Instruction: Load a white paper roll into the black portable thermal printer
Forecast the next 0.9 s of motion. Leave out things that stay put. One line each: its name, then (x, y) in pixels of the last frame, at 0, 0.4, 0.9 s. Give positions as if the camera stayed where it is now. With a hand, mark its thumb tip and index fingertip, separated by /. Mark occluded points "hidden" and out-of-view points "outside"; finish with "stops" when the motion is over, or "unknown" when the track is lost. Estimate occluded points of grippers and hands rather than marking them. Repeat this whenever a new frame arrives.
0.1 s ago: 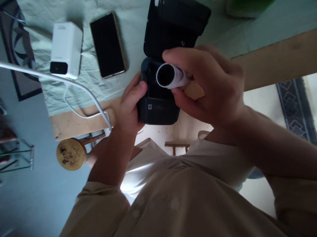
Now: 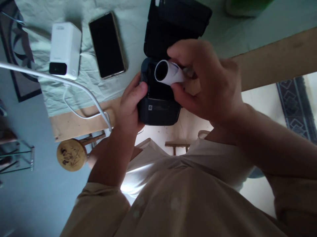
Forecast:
white paper roll with wide dark core: (171, 72) (165, 88) (162, 88)
left hand: (145, 75)/(156, 77) (145, 78)/(156, 76) (155, 97)/(145, 63)
right hand: (179, 87)/(164, 59) (176, 88)/(167, 78) (173, 100)/(165, 92)

